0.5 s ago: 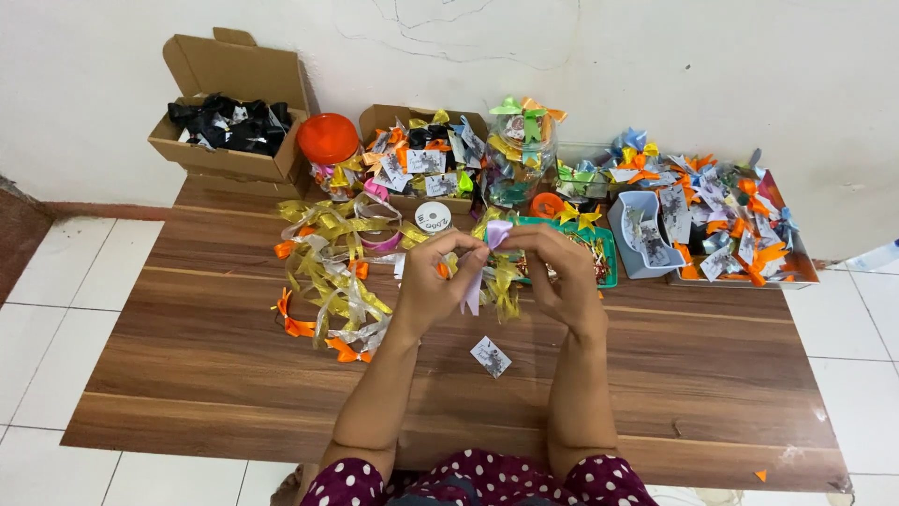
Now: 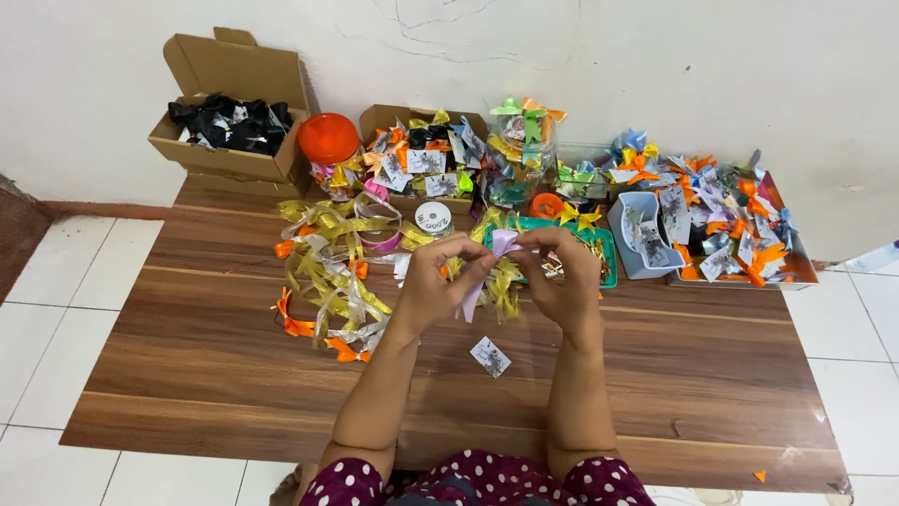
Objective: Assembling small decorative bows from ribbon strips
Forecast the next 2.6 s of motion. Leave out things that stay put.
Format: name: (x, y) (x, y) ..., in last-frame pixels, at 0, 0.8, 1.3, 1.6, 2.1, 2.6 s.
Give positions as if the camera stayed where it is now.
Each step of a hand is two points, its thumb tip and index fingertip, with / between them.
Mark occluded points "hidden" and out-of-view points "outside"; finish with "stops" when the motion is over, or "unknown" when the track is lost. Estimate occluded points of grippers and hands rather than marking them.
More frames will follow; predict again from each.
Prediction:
lavender ribbon strip: (496, 249) (483, 226) (485, 234) (486, 233) (496, 244) (498, 246)
left hand: (495, 258)/(495, 261) (482, 234)/(480, 229) (476, 237)/(473, 235) (477, 236)/(473, 237) (490, 248)/(487, 249) (486, 246)/(485, 249)
right hand: (511, 249)/(519, 240) (468, 283)/(513, 213) (492, 270)/(516, 210) (493, 276)/(529, 200) (501, 259)/(547, 185) (497, 264)/(536, 187)

